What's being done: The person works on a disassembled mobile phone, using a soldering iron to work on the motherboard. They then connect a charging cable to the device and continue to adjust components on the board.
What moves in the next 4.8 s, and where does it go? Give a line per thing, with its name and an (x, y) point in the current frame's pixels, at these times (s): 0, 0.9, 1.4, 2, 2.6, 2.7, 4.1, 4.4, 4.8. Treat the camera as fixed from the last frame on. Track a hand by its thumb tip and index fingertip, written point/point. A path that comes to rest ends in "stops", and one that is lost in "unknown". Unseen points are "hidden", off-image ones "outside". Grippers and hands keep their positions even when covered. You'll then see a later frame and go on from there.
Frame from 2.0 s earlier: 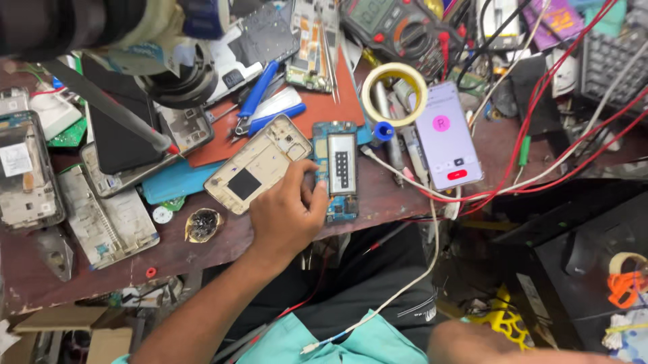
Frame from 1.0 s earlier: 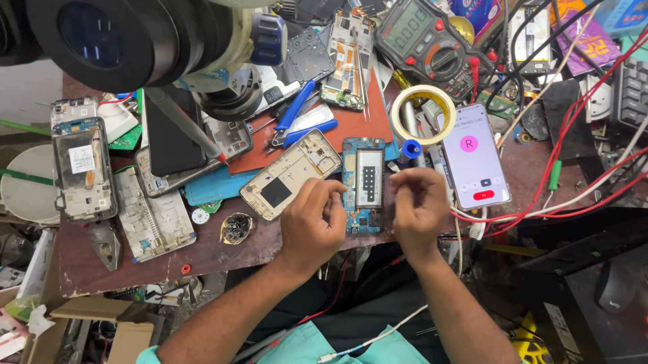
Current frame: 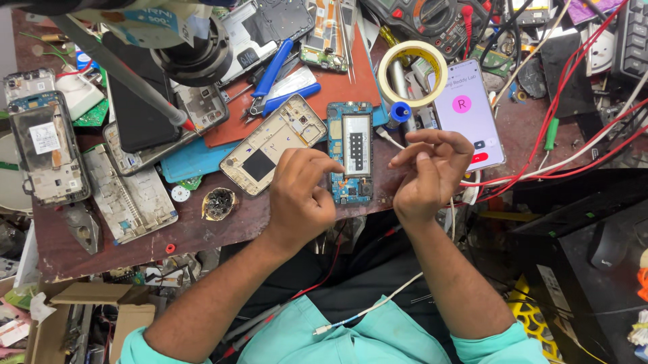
left hand: (315, 187)/(336, 167) (344, 203)/(361, 158) (325, 186)/(341, 163) (330, 168)/(330, 159) (330, 171)/(330, 148) (331, 170)/(331, 148) (323, 172)/(333, 151) (331, 175)/(339, 149) (333, 174)/(338, 149)
right hand: (424, 154)/(445, 131) (385, 144)/(381, 133) stops

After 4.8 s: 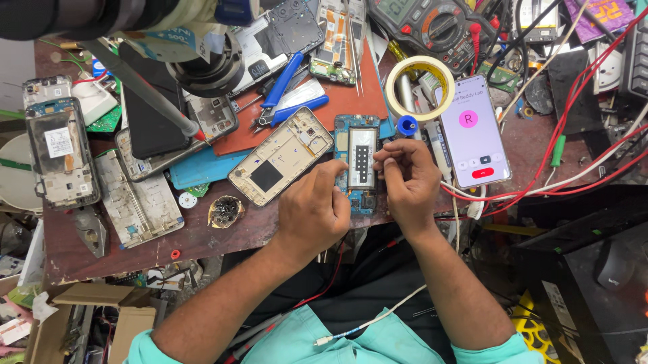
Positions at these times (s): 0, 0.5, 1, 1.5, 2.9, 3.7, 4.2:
left hand: (335, 189)/(341, 165) (361, 200)/(350, 170) (347, 203)/(338, 175) (344, 206)/(333, 177) (352, 202)/(342, 173) (353, 190)/(343, 161) (348, 188)/(342, 160)
right hand: (390, 158)/(389, 147) (365, 126)/(367, 93) (343, 136)/(326, 98) (341, 140)/(323, 115) (374, 131)/(370, 109) (366, 118)/(364, 91) (368, 129)/(370, 112)

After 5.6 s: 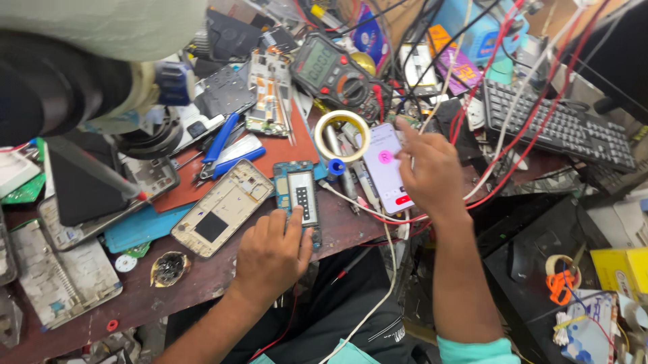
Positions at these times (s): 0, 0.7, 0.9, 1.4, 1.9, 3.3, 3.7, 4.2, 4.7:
metal tweezers: (287, 113) (287, 113) (287, 113) (287, 113) (287, 113) (287, 113) (287, 113) (281, 106) (348, 137)
right hand: (402, 156)/(397, 127) (419, 172)/(409, 135) (405, 168)/(404, 131) (406, 155)/(400, 122) (407, 155)/(405, 125) (331, 187)/(342, 161) (301, 145)/(307, 132) (292, 135)/(303, 122) (342, 162)/(344, 134)

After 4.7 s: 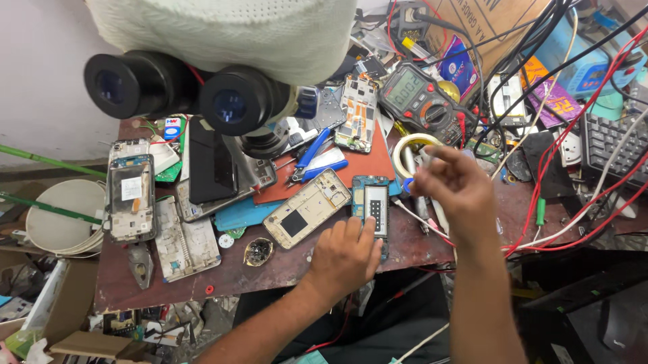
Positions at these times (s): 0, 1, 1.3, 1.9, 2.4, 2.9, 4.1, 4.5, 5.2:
metal tweezers: (426, 160) (466, 247) (432, 220) (414, 297) (438, 296) (423, 283) (407, 254) (409, 261) (406, 271)
small blue-topped cylindrical tool: (409, 186) (409, 186) (412, 184) (373, 241) (365, 236) (354, 243) (365, 222) (371, 224) (371, 229)
left hand: (379, 246)/(372, 220) (388, 242)/(381, 218) (385, 241)/(377, 217) (381, 243)/(373, 221) (377, 238)/(365, 229) (378, 245)/(362, 238) (371, 230)/(372, 201) (375, 235)/(374, 207) (366, 240)/(361, 220)
right hand: (419, 181)/(424, 156) (455, 198)/(453, 190) (419, 188)/(429, 184) (390, 246)/(400, 250) (432, 236)/(419, 232) (421, 231)/(413, 226) (368, 229)/(392, 223) (372, 230)/(399, 236) (365, 240)/(395, 242)

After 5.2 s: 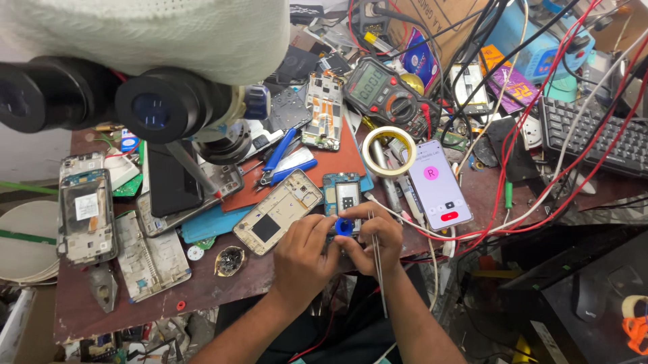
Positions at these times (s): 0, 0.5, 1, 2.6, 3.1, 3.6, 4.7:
metal tweezers: (379, 266) (407, 196) (395, 135) hidden hidden hidden hidden
small blue-topped cylindrical tool: (344, 226) (381, 148) (368, 119) stops
left hand: (337, 238)/(330, 218) (349, 240)/(328, 207) (345, 234)/(330, 208) (356, 237)/(350, 208) (369, 242)/(360, 213) (368, 241)/(359, 210) (350, 228)/(347, 214)
right hand: (335, 238)/(365, 237) (371, 159)/(392, 161) (370, 104)/(385, 108) (342, 278)/(351, 259) unknown

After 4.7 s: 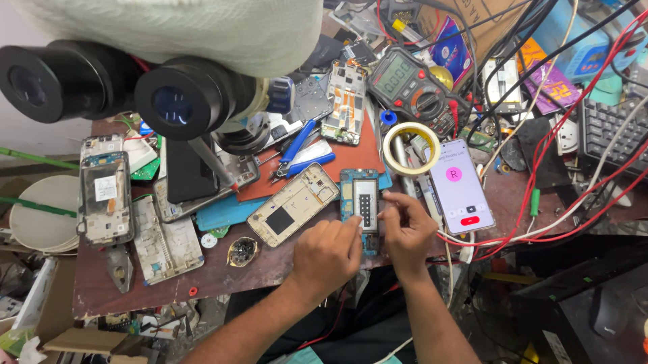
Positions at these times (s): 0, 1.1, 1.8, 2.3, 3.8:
left hand: (361, 235)/(359, 220) (374, 256)/(368, 252) (368, 262)/(365, 253) (364, 257)/(362, 254) (369, 296)/(364, 292)
right hand: (390, 203)/(385, 194) (399, 220)/(389, 228) (377, 240)/(374, 233) (338, 264)/(334, 253) (336, 240)/(319, 230)

